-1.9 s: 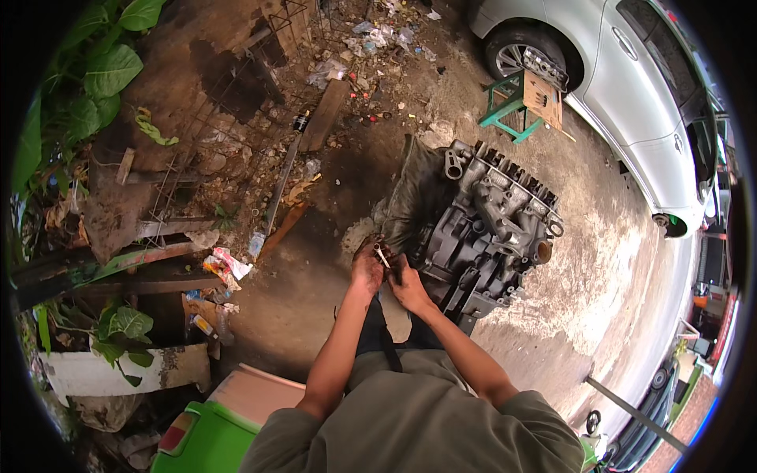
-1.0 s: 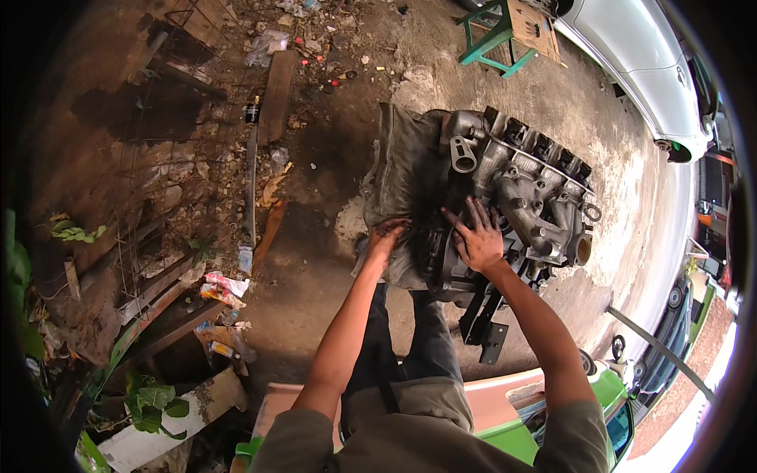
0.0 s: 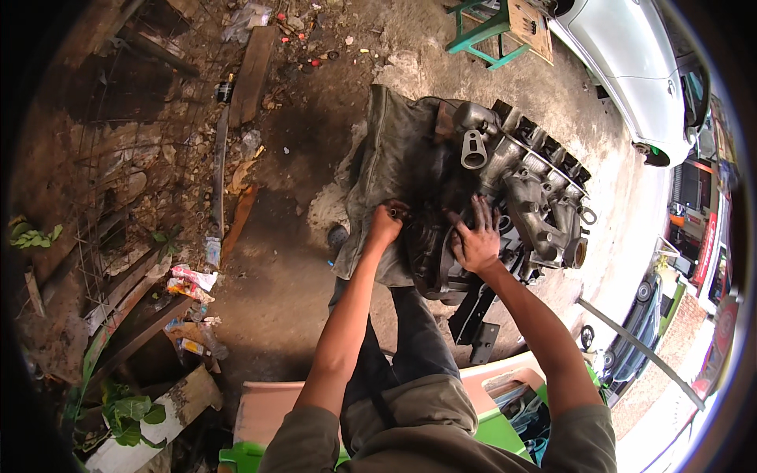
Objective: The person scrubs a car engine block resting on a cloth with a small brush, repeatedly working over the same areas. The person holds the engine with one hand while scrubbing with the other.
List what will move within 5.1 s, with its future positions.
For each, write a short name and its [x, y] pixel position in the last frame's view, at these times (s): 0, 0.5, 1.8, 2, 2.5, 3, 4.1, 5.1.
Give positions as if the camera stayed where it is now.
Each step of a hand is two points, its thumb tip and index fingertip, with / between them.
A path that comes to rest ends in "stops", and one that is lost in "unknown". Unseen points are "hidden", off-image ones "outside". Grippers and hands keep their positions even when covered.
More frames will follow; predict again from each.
small metal wrench-like hand tool: [396, 213] [400, 213] [399, 215] [395, 211] [397, 212] [387, 208] [386, 208] [396, 188]
left hand: [400, 216]/[406, 208] [401, 220]/[408, 208] [406, 215]/[405, 212] [405, 210]/[403, 205] [407, 214]/[406, 209] [388, 212]/[392, 201] [387, 210]/[380, 197] [400, 194]/[395, 178]
right hand: [455, 237]/[447, 212] [455, 236]/[448, 211] [453, 240]/[447, 215] [453, 236]/[447, 211] [453, 237]/[447, 213] [453, 237]/[447, 213] [454, 239]/[445, 207] [455, 258]/[472, 227]

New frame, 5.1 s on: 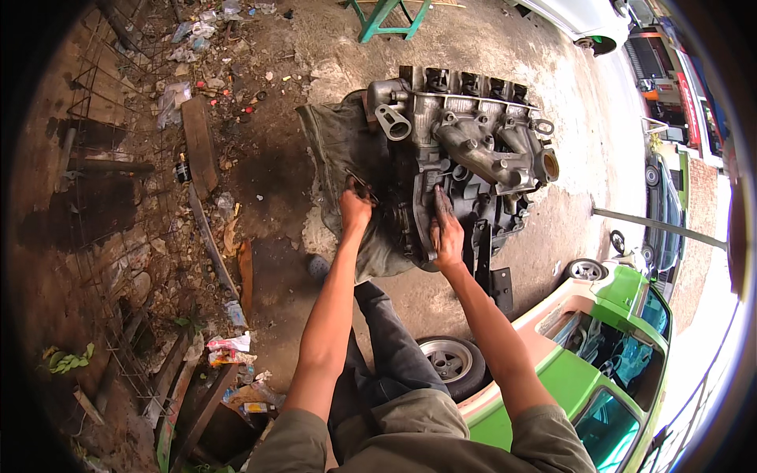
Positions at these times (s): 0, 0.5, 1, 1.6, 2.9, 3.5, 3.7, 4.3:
small metal wrench-like hand tool: [362, 187] [369, 185] [366, 181] [369, 180] [362, 182] [371, 173] stops

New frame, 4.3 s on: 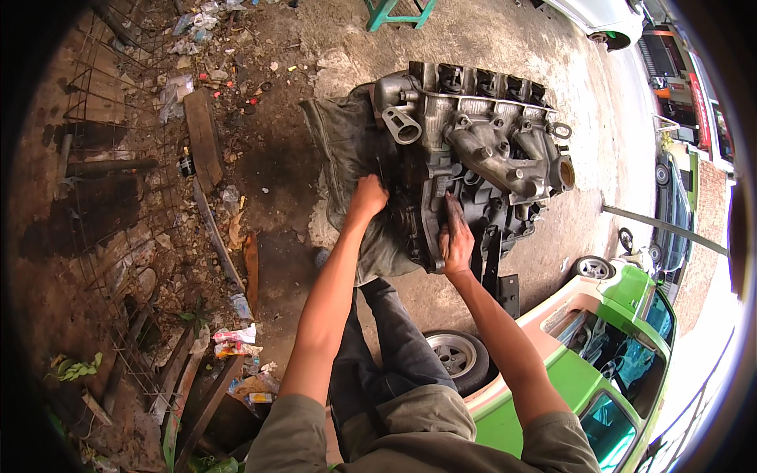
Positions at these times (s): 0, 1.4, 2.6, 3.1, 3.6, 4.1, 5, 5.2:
small metal wrench-like hand tool: [381, 174] [376, 173] [382, 195] [370, 233] [376, 179] [381, 172] hidden hidden
left hand: [384, 191]/[376, 183] [380, 178]/[372, 177] [387, 199]/[381, 191] [375, 226]/[373, 219] [375, 183]/[371, 180] [383, 177]/[377, 175] stops

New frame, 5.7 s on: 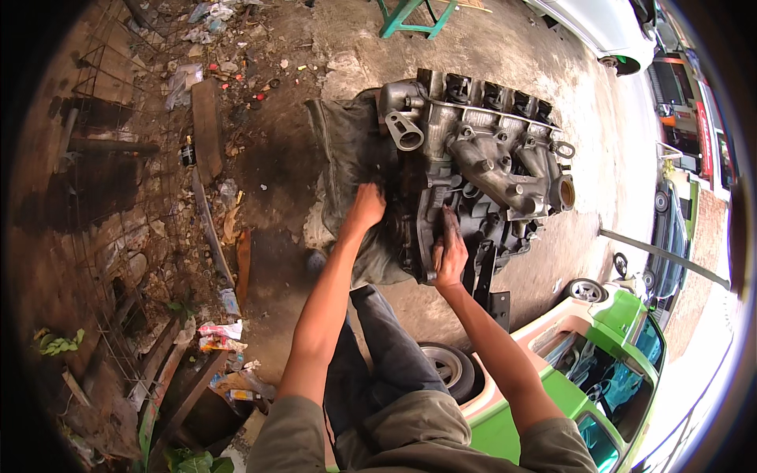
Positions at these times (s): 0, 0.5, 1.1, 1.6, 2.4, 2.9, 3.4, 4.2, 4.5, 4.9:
small metal wrench-like hand tool: hidden [366, 240] [380, 181] [382, 183] [386, 188] [376, 182] [378, 184] [379, 237] [379, 235] [359, 246]
left hand: [384, 192]/[379, 188] [370, 236]/[370, 230] [382, 186]/[380, 184] [385, 178]/[379, 182] [386, 186]/[380, 191] [379, 184]/[376, 183] [383, 185]/[381, 192] [374, 246]/[378, 246] [373, 243]/[376, 240] [358, 248]/[360, 239]

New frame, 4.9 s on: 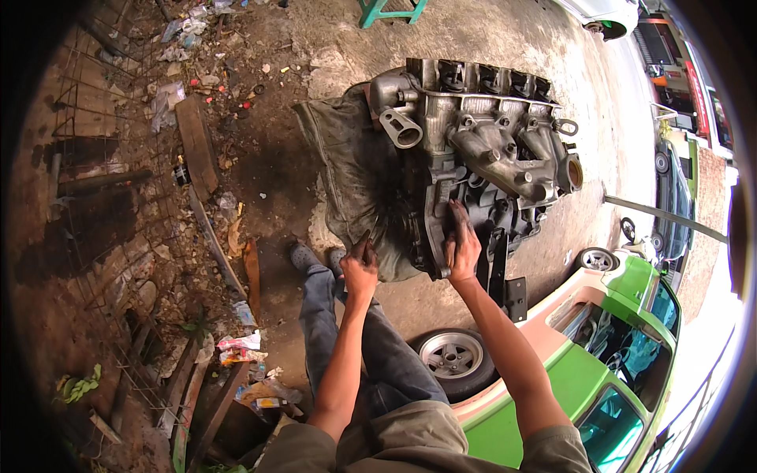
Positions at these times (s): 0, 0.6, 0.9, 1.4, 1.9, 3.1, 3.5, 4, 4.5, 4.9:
small metal wrench-like hand tool: [367, 246] [359, 199] [361, 192] [390, 183] [389, 237] [360, 188] [370, 178] [376, 175] [375, 180] [378, 185]
left hand: [366, 249]/[367, 239] [366, 192]/[365, 201] [366, 182]/[361, 191] [393, 179]/[384, 191] [394, 242]/[389, 236] [363, 179]/[356, 179] [373, 170]/[368, 174] [383, 174]/[378, 179] [380, 178]/[376, 184] [383, 184]/[380, 191]

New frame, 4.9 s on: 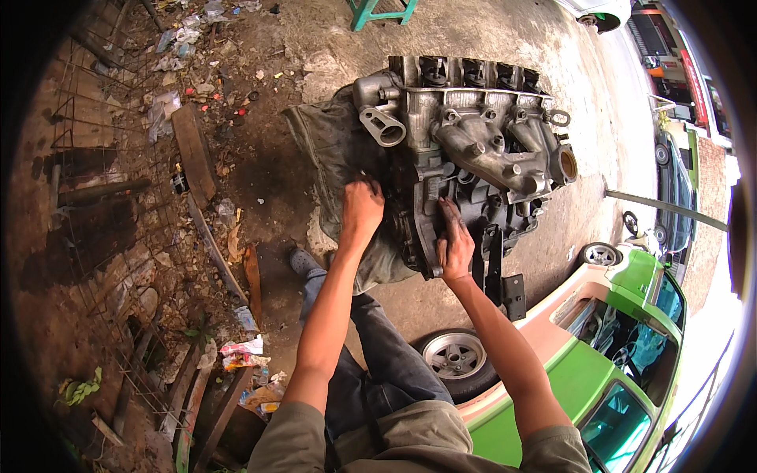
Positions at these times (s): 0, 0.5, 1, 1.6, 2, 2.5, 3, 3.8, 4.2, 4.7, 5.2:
small metal wrench-like hand tool: [370, 186] [382, 216] [383, 240] [346, 215] [358, 192] [368, 178] [369, 174] [367, 178] [368, 202] [369, 235] [358, 189]
left hand: [375, 184]/[372, 191] [386, 218]/[382, 211] [387, 252]/[385, 239] [351, 215]/[350, 215] [359, 185]/[356, 188] [374, 185]/[369, 185] [377, 178]/[371, 180] [375, 186]/[371, 190] [379, 177]/[376, 179] [374, 233]/[377, 228] [359, 180]/[358, 187]

